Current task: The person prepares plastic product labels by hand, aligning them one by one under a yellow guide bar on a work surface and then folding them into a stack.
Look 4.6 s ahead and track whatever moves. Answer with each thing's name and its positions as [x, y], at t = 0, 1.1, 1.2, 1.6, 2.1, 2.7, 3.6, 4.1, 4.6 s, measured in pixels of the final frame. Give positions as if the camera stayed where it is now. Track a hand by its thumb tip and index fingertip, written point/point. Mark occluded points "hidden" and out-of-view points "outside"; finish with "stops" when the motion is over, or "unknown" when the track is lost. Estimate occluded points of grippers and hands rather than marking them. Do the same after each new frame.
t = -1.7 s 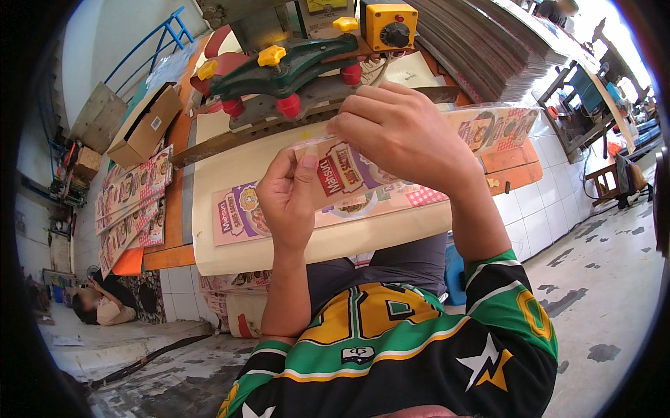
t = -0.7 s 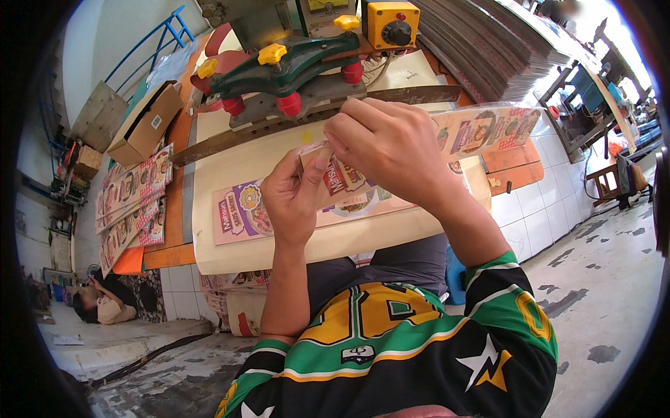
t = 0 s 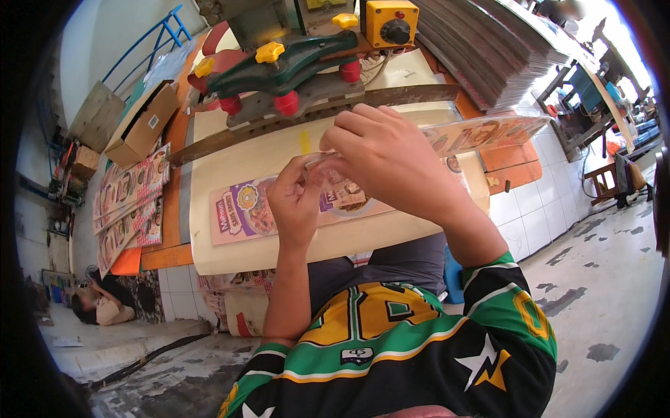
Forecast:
pink laminated food label strip: [442, 142] [439, 146] [436, 143] [430, 133] [432, 136] [327, 215] [274, 220] [276, 217] [282, 220]
left hand: [324, 167]/[322, 158] [328, 162]/[328, 156] [329, 159]/[329, 156] [329, 156]/[335, 148] [326, 168]/[329, 159] [167, 245]/[169, 236] [135, 244]/[139, 241] [138, 245]/[140, 238] [141, 252]/[143, 244]
right hand: [337, 160]/[340, 145] [328, 168]/[334, 157] [327, 169]/[336, 161] [313, 184]/[328, 170] [354, 145]/[360, 145] [559, 95]/[553, 97] [517, 107]/[512, 98] [409, 181]/[390, 159] [434, 156]/[427, 152]

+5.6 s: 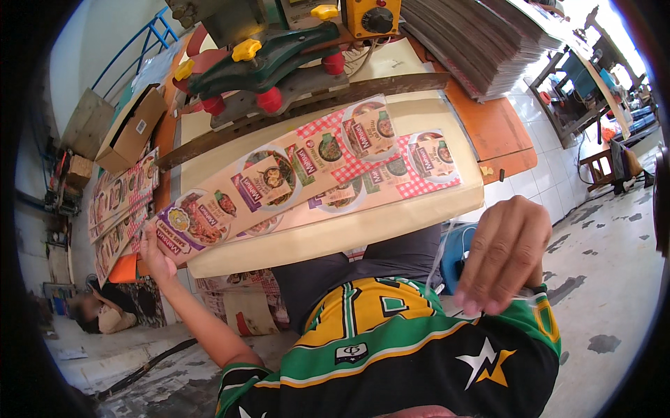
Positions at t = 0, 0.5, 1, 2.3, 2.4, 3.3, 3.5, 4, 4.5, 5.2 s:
pink laminated food label strip: [281, 176] [294, 176] [328, 177] [333, 185] stops
pink laminated food label strip: hidden hidden hidden outside outside outside outside [517, 3] [537, 14] [508, 71]
left hand: [148, 227]/[155, 221] [157, 216]/[161, 209] [188, 203]/[187, 194] [203, 206]/[204, 198] [203, 206]/[203, 199] [203, 205]/[204, 199] [202, 205]/[204, 199] [211, 204]/[202, 189] stops
right hand: [507, 276]/[484, 290] [429, 136]/[430, 132] [490, 100]/[492, 93] [533, 24]/[538, 23] [533, 23]/[536, 21] [557, 41]/[556, 36] [569, 46]/[572, 45] [580, 51]/[561, 61] [587, 73]/[577, 64] [575, 182]/[572, 166]

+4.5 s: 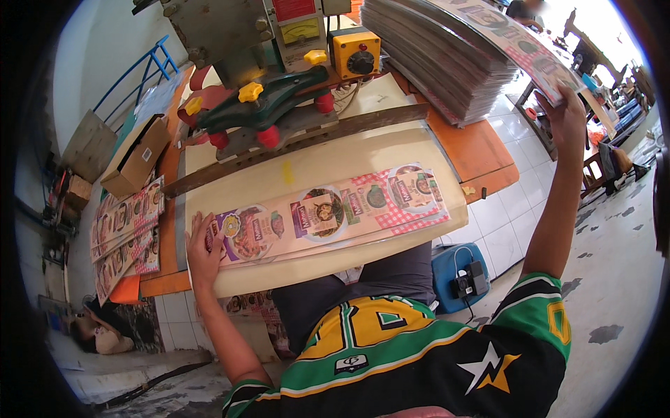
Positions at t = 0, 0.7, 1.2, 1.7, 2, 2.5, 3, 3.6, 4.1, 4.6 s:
pink laminated food label strip: [508, 34] [488, 93] [375, 205] [338, 226] [335, 228] [337, 236] [311, 162] [313, 165] [327, 192] [313, 173]
left hand: [220, 233]/[210, 217] [216, 231]/[208, 218] [191, 240]/[205, 222] [169, 248]/[179, 244] [167, 248]/[179, 248] [170, 250]/[180, 255] [147, 207]/[156, 200] [190, 208]/[190, 205] [203, 219]/[197, 206] [200, 196]/[200, 192]
right hand: [560, 82]/[551, 75] [561, 190]/[557, 175] [509, 168]/[498, 155] [464, 163]/[445, 145] [451, 149]/[431, 144] [447, 149]/[440, 159] [437, 118]/[430, 119] [432, 137]/[429, 139] [430, 158]/[431, 156] [410, 142]/[407, 137]

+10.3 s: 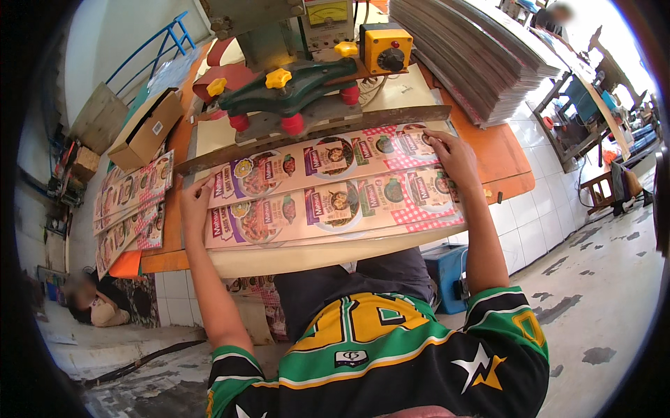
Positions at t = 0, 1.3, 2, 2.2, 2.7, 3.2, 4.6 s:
left hand: [210, 181]/[212, 175] [217, 211]/[216, 201] stops

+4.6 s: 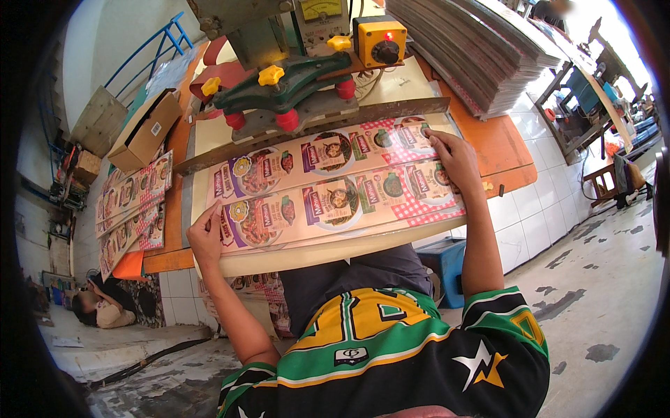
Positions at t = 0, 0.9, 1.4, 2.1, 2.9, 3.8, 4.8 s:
left hand: [217, 208]/[214, 200] [218, 208]/[215, 199] [218, 208]/[215, 200] [222, 207]/[214, 190] [226, 207]/[215, 187] [225, 204]/[212, 188] [224, 209]/[208, 188]

